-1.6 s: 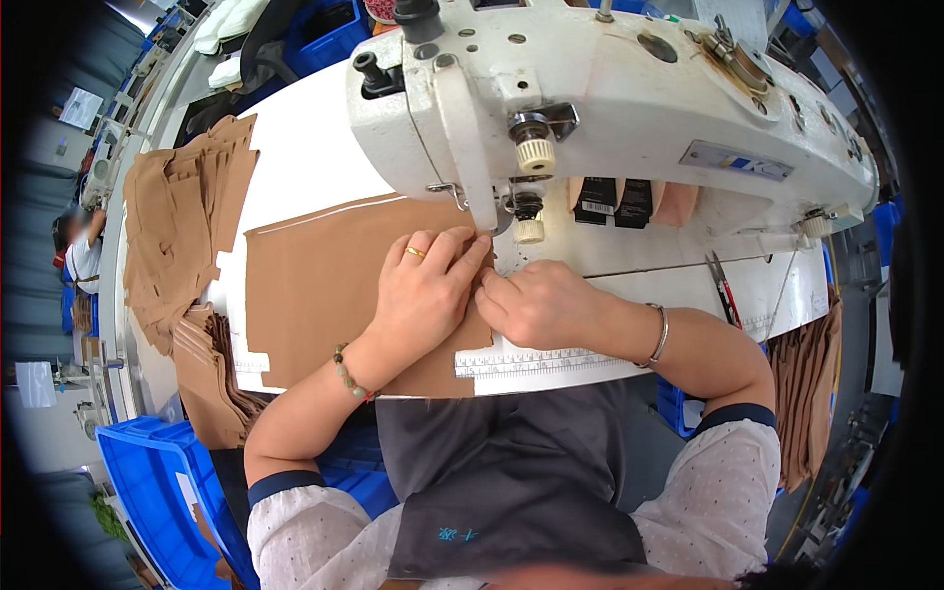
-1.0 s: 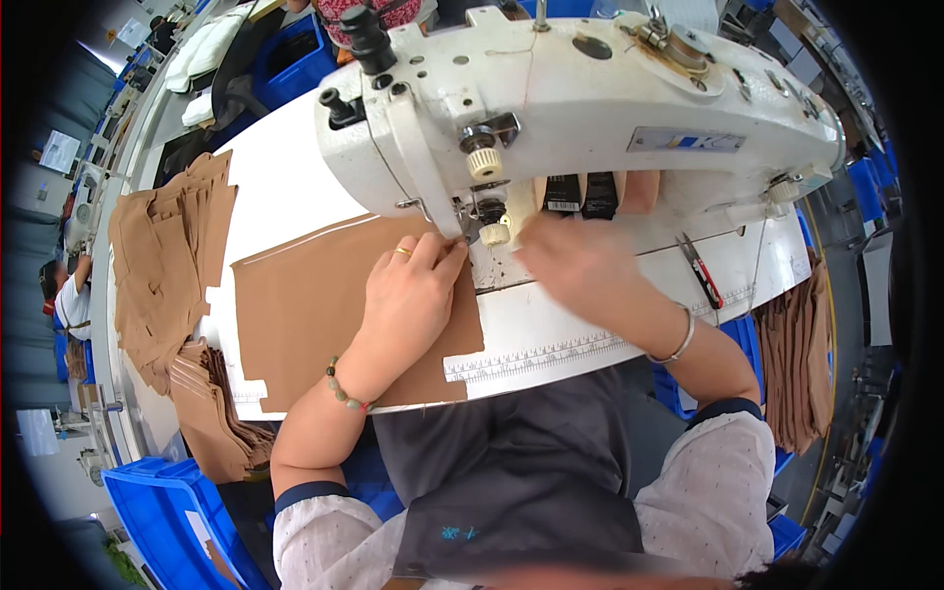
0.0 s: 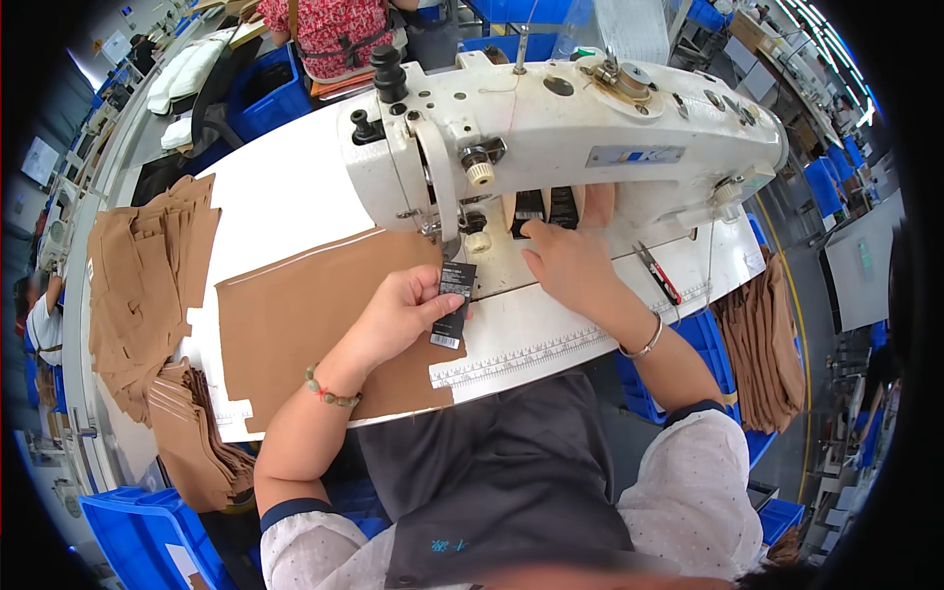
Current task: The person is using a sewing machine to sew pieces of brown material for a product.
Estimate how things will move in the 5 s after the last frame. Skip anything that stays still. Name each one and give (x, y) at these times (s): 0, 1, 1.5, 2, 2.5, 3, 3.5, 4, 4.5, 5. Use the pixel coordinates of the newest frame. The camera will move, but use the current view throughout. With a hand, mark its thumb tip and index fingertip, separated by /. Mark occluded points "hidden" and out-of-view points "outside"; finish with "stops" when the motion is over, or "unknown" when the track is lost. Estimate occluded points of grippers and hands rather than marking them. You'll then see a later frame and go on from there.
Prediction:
brown fabric panel with white stripe: (327, 322) (327, 322) (327, 322) (327, 322) (327, 322) (327, 322) (353, 344) (335, 327) (326, 335) (327, 325)
black printed garment labels: (453, 302) (466, 303) (433, 273) (436, 281) (435, 279) (438, 292) (395, 318) (420, 310) (437, 305) (427, 287)
left hand: (459, 296)/(464, 297) (460, 308)/(464, 299) (407, 285)/(401, 259) (420, 295)/(414, 282) (420, 291)/(416, 279) (434, 276)/(427, 265) (390, 314)/(380, 312) (509, 441)/(504, 437) (427, 295)/(424, 296) (419, 278)/(415, 279)
right hand: (528, 252)/(535, 246) (474, 353)/(477, 343) (467, 281)/(462, 268) (468, 281)/(466, 272) (465, 286)/(465, 277) (471, 297)/(465, 286) (469, 351)/(446, 337) (453, 339)/(450, 330) (450, 282)/(449, 271) (470, 259)/(484, 258)

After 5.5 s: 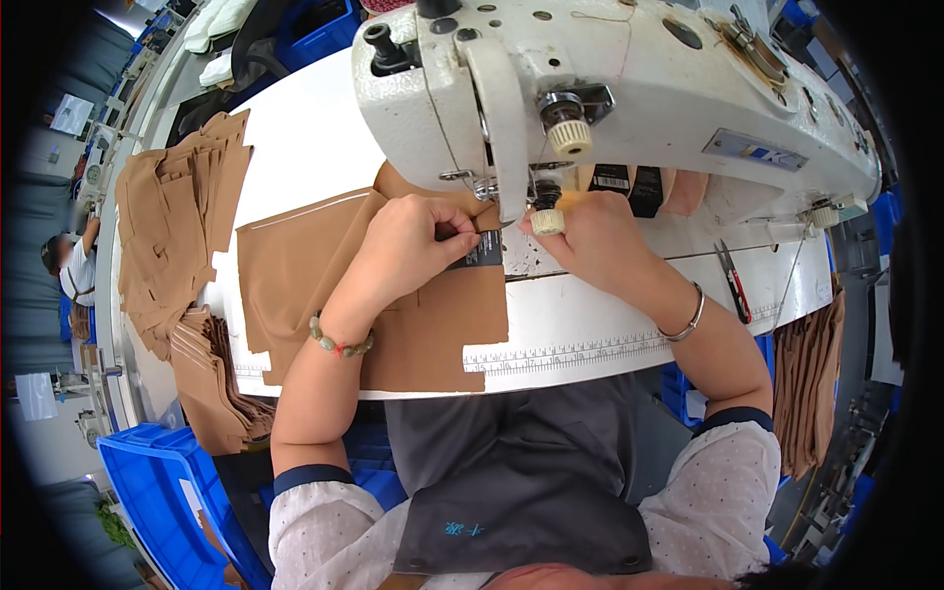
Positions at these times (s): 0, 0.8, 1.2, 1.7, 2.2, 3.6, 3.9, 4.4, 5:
brown fabric panel with white stripe: (354, 288) (354, 288) (353, 289) (374, 291) (381, 295) (361, 284) (358, 288) (352, 257) (368, 250)
black printed garment labels: (478, 249) (477, 250) (478, 250) (452, 250) (455, 250) hidden hidden hidden hidden
left hand: (470, 238)/(466, 238) (470, 239)/(465, 238) (470, 239)/(464, 238) (402, 181)/(376, 164) (420, 230)/(405, 216) (478, 309)/(492, 260) (477, 300)/(493, 258) (471, 241)/(487, 209) (456, 293)/(480, 274)
right hand: (532, 230)/(547, 230) (524, 236)/(546, 232) (524, 262)/(510, 246) (522, 273)/(503, 258) (521, 269)/(499, 257) (525, 267)/(512, 253) (523, 271)/(507, 258) (535, 248)/(533, 246) (529, 268)/(517, 262)

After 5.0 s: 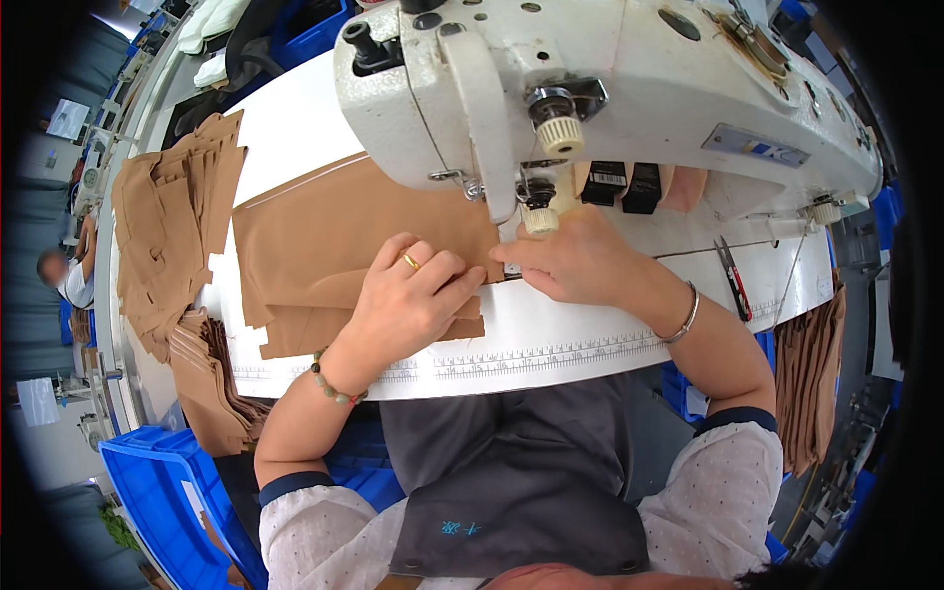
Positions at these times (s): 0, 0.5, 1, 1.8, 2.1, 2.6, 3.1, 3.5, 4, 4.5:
brown fabric panel with white stripe: (361, 251) (359, 251) (337, 221) (333, 212) (331, 211) (361, 276) (390, 319) (400, 321) (400, 318) (402, 329)
left hand: (453, 292)/(476, 273) (459, 297)/(487, 276) (446, 244)/(477, 221) (439, 224)/(468, 200) (437, 231)/(464, 200) (383, 309)/(358, 293) (411, 308)/(405, 273) (457, 247)/(451, 231) (454, 246)/(445, 224) (458, 243)/(456, 227)
right hand: (526, 266)/(514, 260) (531, 285)/(509, 282) (519, 235)/(509, 229) (527, 240)/(520, 231) (522, 259)/(507, 248) (488, 303)/(459, 273) (489, 304)/(467, 280) (502, 294)/(505, 288) (499, 300)/(487, 284) (503, 299)/(490, 285)

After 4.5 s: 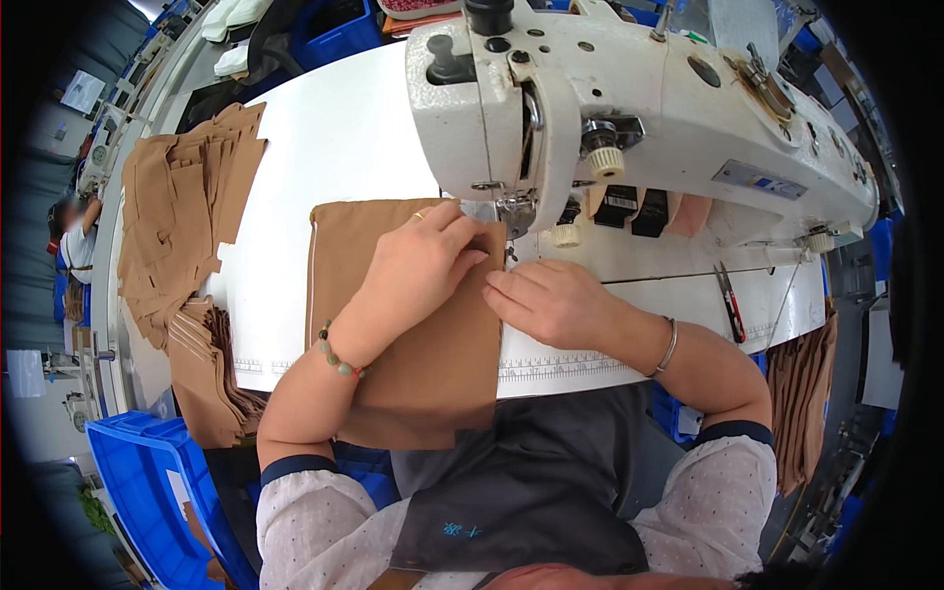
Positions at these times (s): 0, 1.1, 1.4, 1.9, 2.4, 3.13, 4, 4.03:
brown fabric panel with white stripe: (413, 332) (415, 330) (416, 330) (407, 328) (414, 321) (411, 309) (416, 332) (418, 334)
left hand: (473, 253)/(473, 237) (482, 241)/(458, 241) (487, 240)/(479, 233) (476, 273)/(490, 240) (483, 262)/(500, 228) (507, 400)/(502, 340) (477, 454)/(500, 444) (478, 455)/(499, 444)
right hand: (513, 310)/(501, 295) (510, 308)/(503, 294) (511, 314)/(504, 300) (506, 299)/(501, 289) (518, 287)/(505, 277) (512, 378)/(528, 364) (506, 457)/(503, 459) (507, 459)/(504, 462)

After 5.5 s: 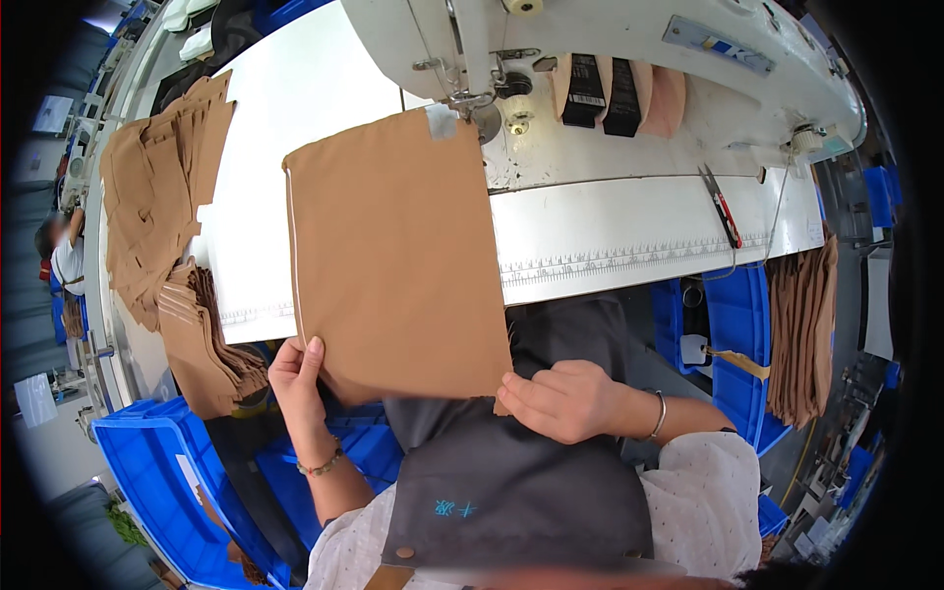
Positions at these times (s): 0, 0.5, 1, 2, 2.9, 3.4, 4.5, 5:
brown fabric panel with white stripe: (395, 258) (400, 265) (396, 236) (392, 187) (376, 139) (352, 124) (329, 97) (329, 93)
left hand: (316, 340)/(321, 343) (317, 344)/(322, 349) (313, 304)/(314, 315) (308, 217)/(294, 241) (337, 143)/(318, 120) (443, 185)/(464, 162) (422, 140)/(450, 120) (404, 134)/(426, 113)
right hand: (508, 401)/(514, 390) (512, 399)/(517, 386) (506, 360)/(509, 343) (492, 266)/(509, 254) (490, 172)/(484, 167) (509, 178)/(488, 169) (496, 163)/(477, 149) (501, 174)/(499, 165)

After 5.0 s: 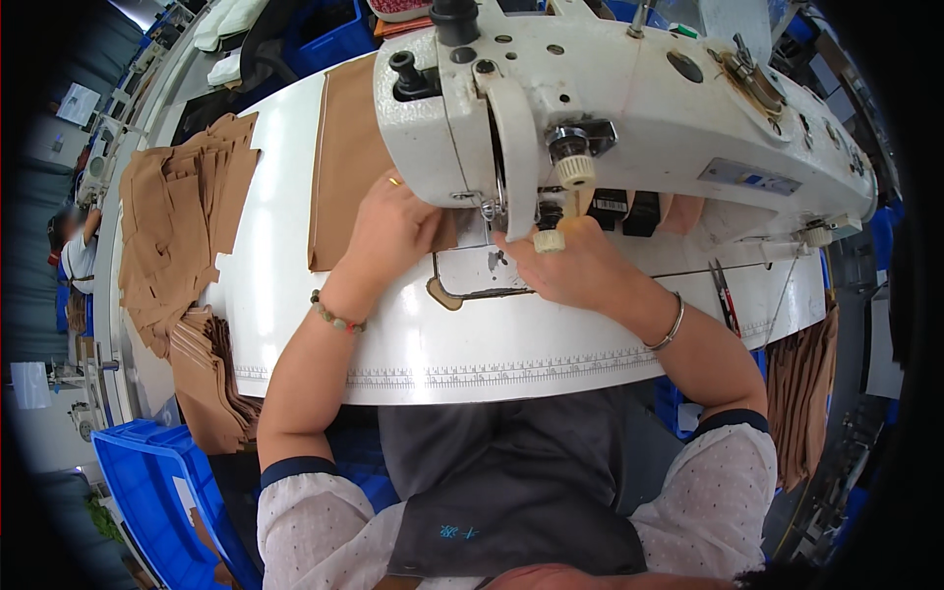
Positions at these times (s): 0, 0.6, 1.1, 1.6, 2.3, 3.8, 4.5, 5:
brown fabric panel with white stripe: (357, 162) (338, 291) (357, 305) (369, 304) (380, 302) (371, 286) stops
left hand: (428, 212)/(451, 194) (433, 249)/(411, 229) (458, 244)/(441, 243) (467, 237)/(454, 229) (475, 224)/(462, 219) (491, 369)/(488, 343) (471, 381)/(479, 369) (482, 351)/(480, 315)
right hand: (519, 261)/(518, 252) (490, 361)/(459, 314) (501, 313)/(491, 300) (502, 317)/(504, 311) (511, 316)/(501, 301) (506, 383)/(501, 373) (517, 385)/(509, 373) (518, 387)/(517, 376)

